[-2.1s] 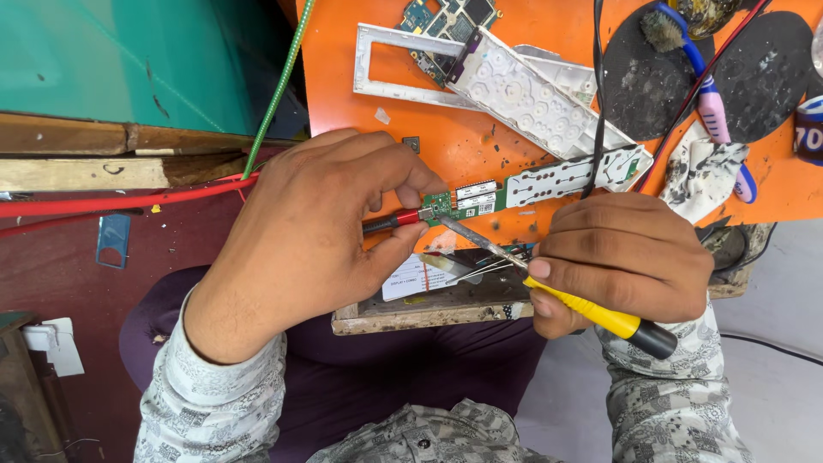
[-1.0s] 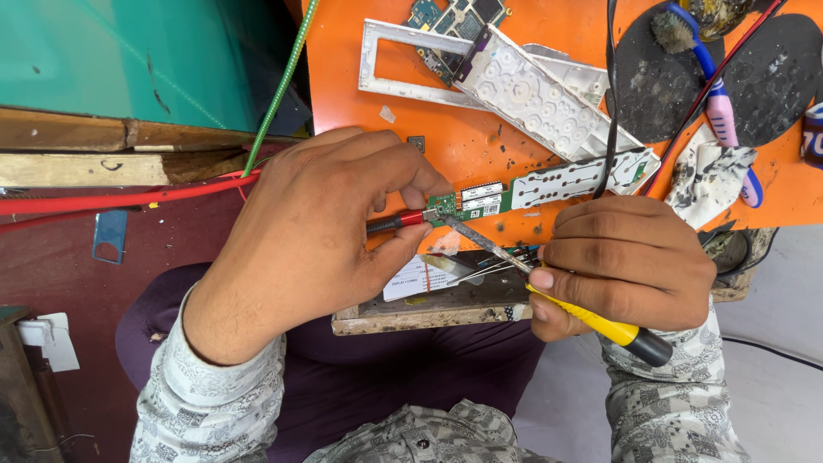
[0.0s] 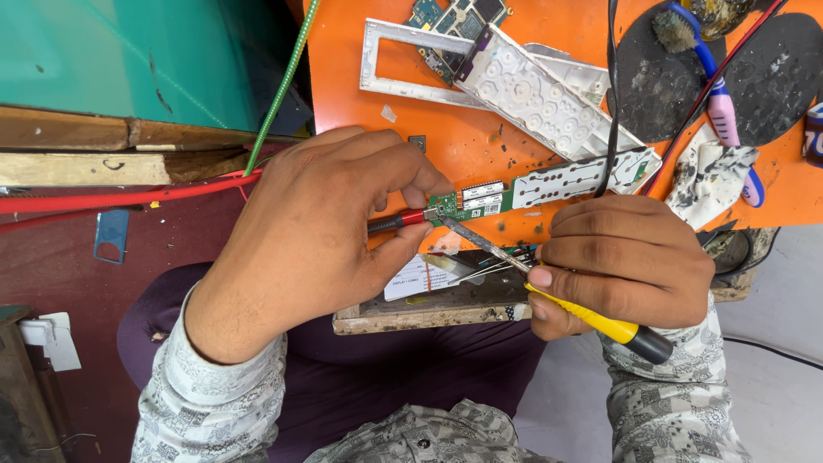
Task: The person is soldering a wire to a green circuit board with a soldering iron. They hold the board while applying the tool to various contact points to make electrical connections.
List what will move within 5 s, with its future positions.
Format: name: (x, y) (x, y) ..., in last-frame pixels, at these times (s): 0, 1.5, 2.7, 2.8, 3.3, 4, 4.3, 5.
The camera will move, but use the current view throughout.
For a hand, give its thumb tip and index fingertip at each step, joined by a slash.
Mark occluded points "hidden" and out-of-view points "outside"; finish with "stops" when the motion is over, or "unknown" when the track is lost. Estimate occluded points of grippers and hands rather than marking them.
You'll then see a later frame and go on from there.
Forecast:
yellow-handled soldering iron: (579, 309) (579, 308) (567, 314) (560, 322) (574, 331) outside outside outside
long green and white circuit board: (539, 190) (532, 191) (531, 193) (530, 194) (542, 191) (608, 209) (617, 210) (618, 210)
left hand: (428, 229)/(425, 191) (422, 231)/(419, 193) (428, 238)/(420, 195) (426, 240)/(418, 198) (433, 234)/(429, 193) (481, 255)/(481, 218) (484, 262)/(484, 224) (483, 262)/(485, 222)
right hand: (518, 284)/(534, 269) (520, 287)/(538, 271) (505, 292)/(528, 274) (506, 287)/(525, 276) (526, 290)/(539, 287) outside outside outside

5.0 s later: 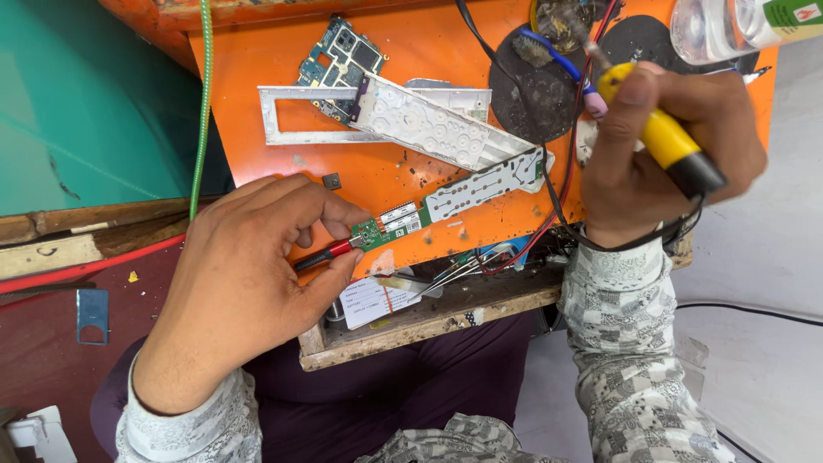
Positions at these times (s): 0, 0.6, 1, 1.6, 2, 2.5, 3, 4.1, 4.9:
yellow-handled soldering iron: (646, 116) (647, 140) (587, 252) (481, 281) (478, 280) (475, 280) (474, 281) (483, 284) (483, 283)
long green and white circuit board: (451, 201) (449, 208) (441, 211) (422, 203) (420, 203) (418, 203) (418, 204) (424, 205) (425, 204)
left hand: (355, 260)/(346, 228) (352, 271)/(341, 233) (350, 266)/(327, 238) (340, 259)/(319, 225) (342, 259)/(321, 225) stops
right hand: (637, 78)/(635, 89) (637, 106)/(646, 111) (555, 239)/(609, 209) (450, 283)/(450, 260) (447, 282)/(445, 259) (443, 278)/(440, 258) (442, 278)/(442, 259) (452, 276)/(448, 261) (452, 280)/(450, 261)

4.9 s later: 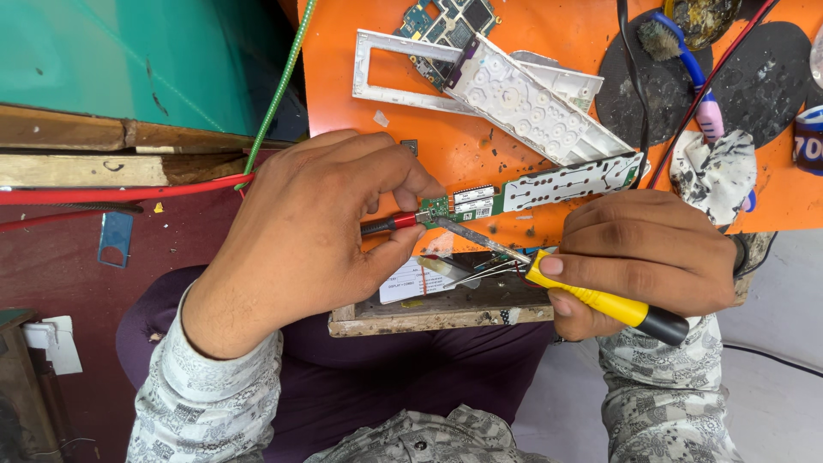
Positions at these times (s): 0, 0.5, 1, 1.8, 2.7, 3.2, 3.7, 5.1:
right hand: (545, 280)/(549, 259) (548, 283)/(551, 256) (549, 280)/(550, 258) (542, 289)/(545, 261) (540, 296)/(545, 265) stops

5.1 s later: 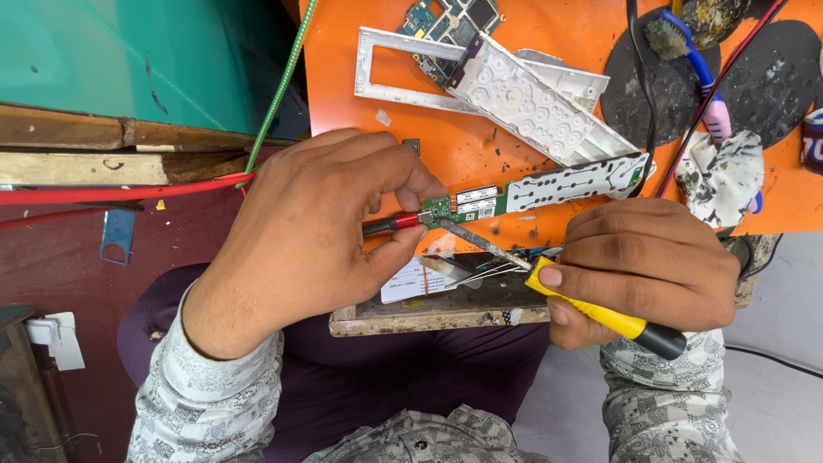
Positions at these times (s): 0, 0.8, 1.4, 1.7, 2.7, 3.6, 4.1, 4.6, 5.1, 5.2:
yellow-handled soldering iron: (584, 302) (634, 307) (611, 306) (606, 305) (605, 306) (595, 305) stops
long green and white circuit board: (534, 192) (538, 199) (554, 192) (554, 192) (555, 192) (547, 190) stops
left hand: (422, 238)/(416, 196) (427, 240)/(425, 200) (440, 237)/(437, 195) (444, 238)/(439, 198) (447, 237)/(442, 196) (442, 233)/(438, 194) stops
right hand: (541, 297)/(547, 269) (585, 304)/(599, 272) (576, 293)/(580, 266) (566, 297)/(570, 266) (562, 295)/(568, 266) (554, 292)/(560, 263) (554, 295)/(555, 268) stops

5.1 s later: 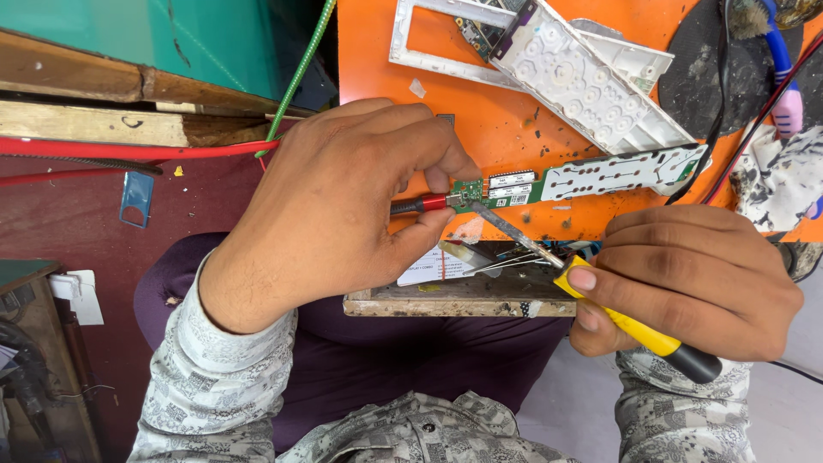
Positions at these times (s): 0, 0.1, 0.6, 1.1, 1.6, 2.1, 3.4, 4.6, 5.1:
yellow-handled soldering iron: (615, 313) (615, 310) (604, 306) (602, 308) (604, 311) (605, 306) outside (657, 294) (636, 285)
long green and white circuit board: (574, 179) (573, 177) (569, 174) (569, 174) (571, 174) (570, 169) (605, 183) (582, 166) (582, 167)
left hand: (453, 218)/(450, 180) (455, 216)/(451, 177) (452, 215)/(451, 174) (448, 213)/(446, 175) (444, 213)/(447, 174) (447, 208)/(447, 170) (472, 224)/(464, 181) (452, 210)/(451, 164) (458, 211)/(452, 166)
right hand: (568, 293)/(575, 267) (568, 291)/(577, 264) (559, 291)/(566, 264) (556, 291)/(565, 264) (557, 295)/(565, 267) (558, 284)/(566, 262) outside (615, 281)/(617, 260) (603, 276)/(605, 252)

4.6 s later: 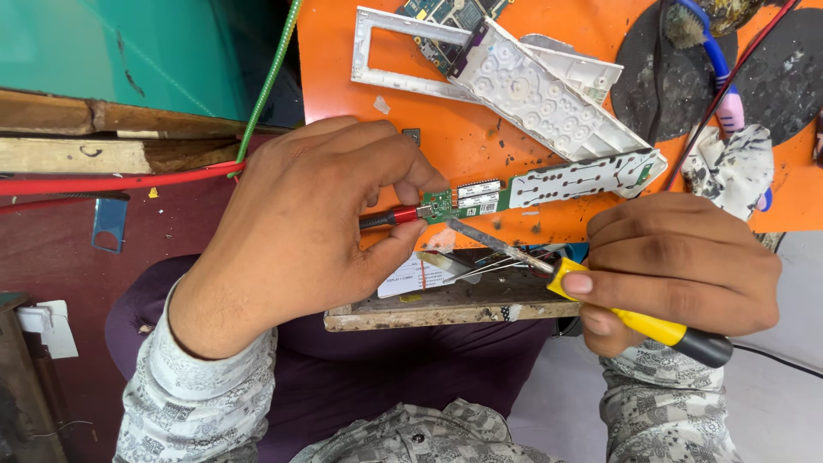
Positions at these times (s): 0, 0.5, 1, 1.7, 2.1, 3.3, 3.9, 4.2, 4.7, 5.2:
yellow-handled soldering iron: (612, 306) (594, 297) (587, 302) (586, 305) (582, 308) (587, 312) (577, 308) stops
right hand: (574, 294)/(575, 275) (564, 289)/(564, 266) (552, 295)/(554, 272) (550, 299)/(553, 275) (545, 299)/(548, 276) (548, 299)/(550, 282) (543, 301)/(543, 281) stops

